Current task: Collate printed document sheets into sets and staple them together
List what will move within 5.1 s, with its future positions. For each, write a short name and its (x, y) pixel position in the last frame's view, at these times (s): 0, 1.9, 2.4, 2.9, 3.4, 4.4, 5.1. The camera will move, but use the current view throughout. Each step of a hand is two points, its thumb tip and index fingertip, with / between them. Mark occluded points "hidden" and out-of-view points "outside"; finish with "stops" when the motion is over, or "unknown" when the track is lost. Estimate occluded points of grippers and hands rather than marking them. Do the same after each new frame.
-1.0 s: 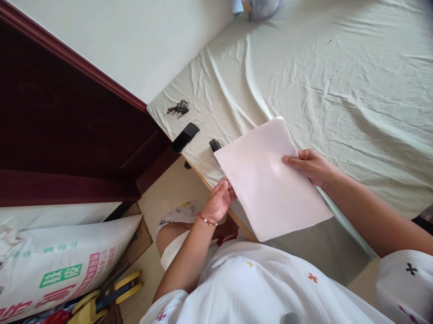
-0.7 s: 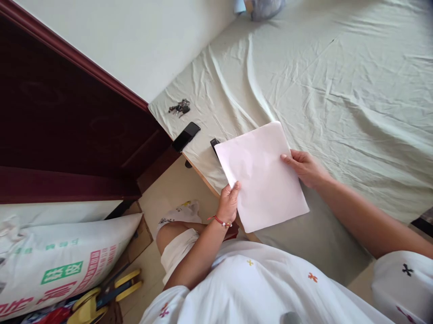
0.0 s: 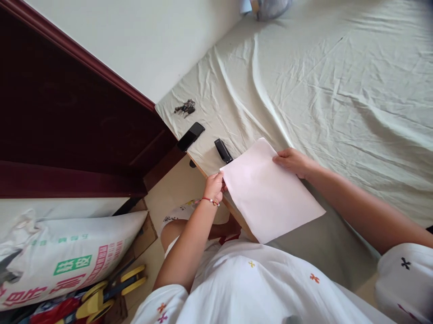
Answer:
stack of white document sheets: (271, 191) (271, 175) (266, 161) (262, 168) (262, 161) (263, 164) (260, 169)
right hand: (270, 162)/(275, 167) (285, 143)/(282, 148) (281, 149)/(281, 147) (275, 154)/(278, 151) (292, 134)/(295, 135) (291, 136)/(289, 135) (279, 150)/(283, 152)

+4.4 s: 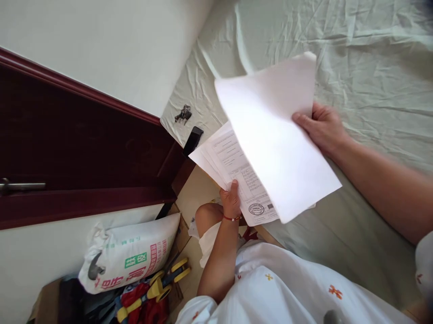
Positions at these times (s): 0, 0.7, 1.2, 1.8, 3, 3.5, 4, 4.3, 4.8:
stack of white document sheets: (264, 157) (263, 164) (262, 158) (261, 164) (266, 156) (257, 167) (273, 157) (273, 163) (277, 142)
left hand: (236, 178)/(233, 173) (225, 180)/(229, 172) (228, 177)/(232, 171) (229, 178)/(232, 171) (227, 178)/(231, 171) (232, 179)/(233, 171) (234, 180)/(237, 174) (231, 180)/(235, 173) (227, 180)/(233, 175)
right hand: (290, 117)/(290, 116) (281, 137)/(287, 138) (299, 111)/(297, 106) (299, 113)/(301, 100) (290, 125)/(293, 126) unknown

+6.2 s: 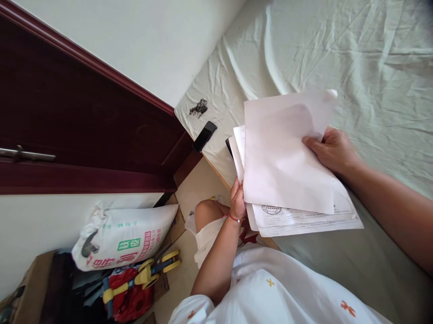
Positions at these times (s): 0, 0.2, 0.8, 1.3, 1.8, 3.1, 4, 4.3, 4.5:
stack of white document sheets: (291, 166) (289, 165) (296, 154) (294, 165) (285, 163) stops
right hand: (303, 140)/(304, 144) (303, 141)/(305, 145) (319, 126)/(322, 124) (306, 138)/(310, 136) (302, 142)/(302, 141) (321, 125)/(322, 122) (300, 143)/(301, 145) (301, 145)/(302, 148) (300, 145)/(303, 149)

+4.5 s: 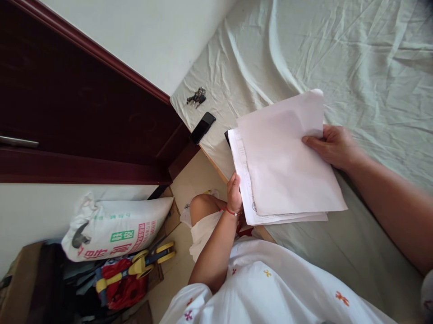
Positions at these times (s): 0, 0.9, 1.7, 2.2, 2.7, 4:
stack of white document sheets: (284, 160) (289, 156) (280, 166) (278, 165) (265, 161) (245, 119)

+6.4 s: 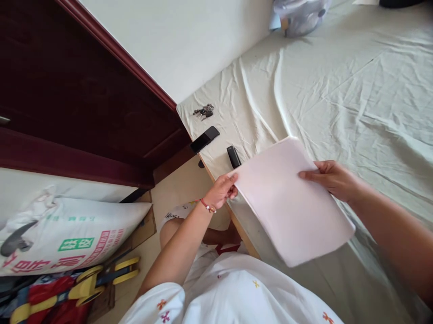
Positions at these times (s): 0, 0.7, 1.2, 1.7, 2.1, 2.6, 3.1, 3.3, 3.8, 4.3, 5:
stack of white document sheets: (291, 200) (283, 199) (286, 205) (290, 211) (287, 209) (285, 204) (285, 200) (285, 199) (287, 201) (289, 202) (273, 180)
left hand: (241, 175)/(242, 182) (242, 178)/(244, 176) (242, 184)/(246, 181) (240, 183)/(243, 184) (244, 178)/(242, 184) (242, 175)/(238, 179) (241, 172)/(238, 176) (227, 170)/(229, 166) (231, 178)/(240, 165) (222, 185)/(231, 182) (246, 188)/(243, 187)
right hand: (299, 178)/(298, 177) (293, 168)/(305, 177) (295, 171)/(293, 177) (295, 170)/(300, 180) (291, 169)/(303, 180) (283, 161)/(288, 169) (287, 160)/(293, 168) (287, 160)/(295, 168) (287, 159)/(296, 167) (293, 153)/(290, 160) (287, 163)/(288, 160)

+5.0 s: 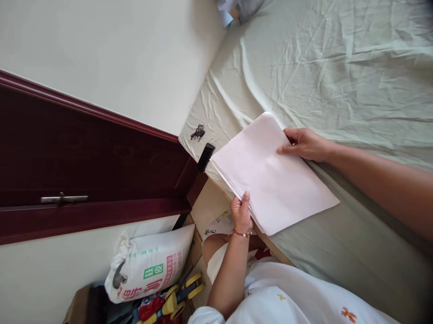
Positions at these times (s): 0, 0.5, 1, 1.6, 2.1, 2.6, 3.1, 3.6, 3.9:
stack of white document sheets: (272, 175) (273, 177) (269, 165) (266, 175) (264, 180) (271, 174) stops
left hand: (247, 192)/(249, 190) (239, 191)/(247, 190) (241, 190)/(247, 187) (240, 191)/(246, 185) (238, 191)/(244, 186) (244, 192)/(244, 184) (238, 193)/(244, 190) stops
right hand: (276, 153)/(279, 148) (277, 147)/(285, 145) (291, 122)/(291, 120) (300, 118)/(297, 119) (296, 119)/(296, 121) (281, 143)/(290, 141) (281, 146)/(281, 139) stops

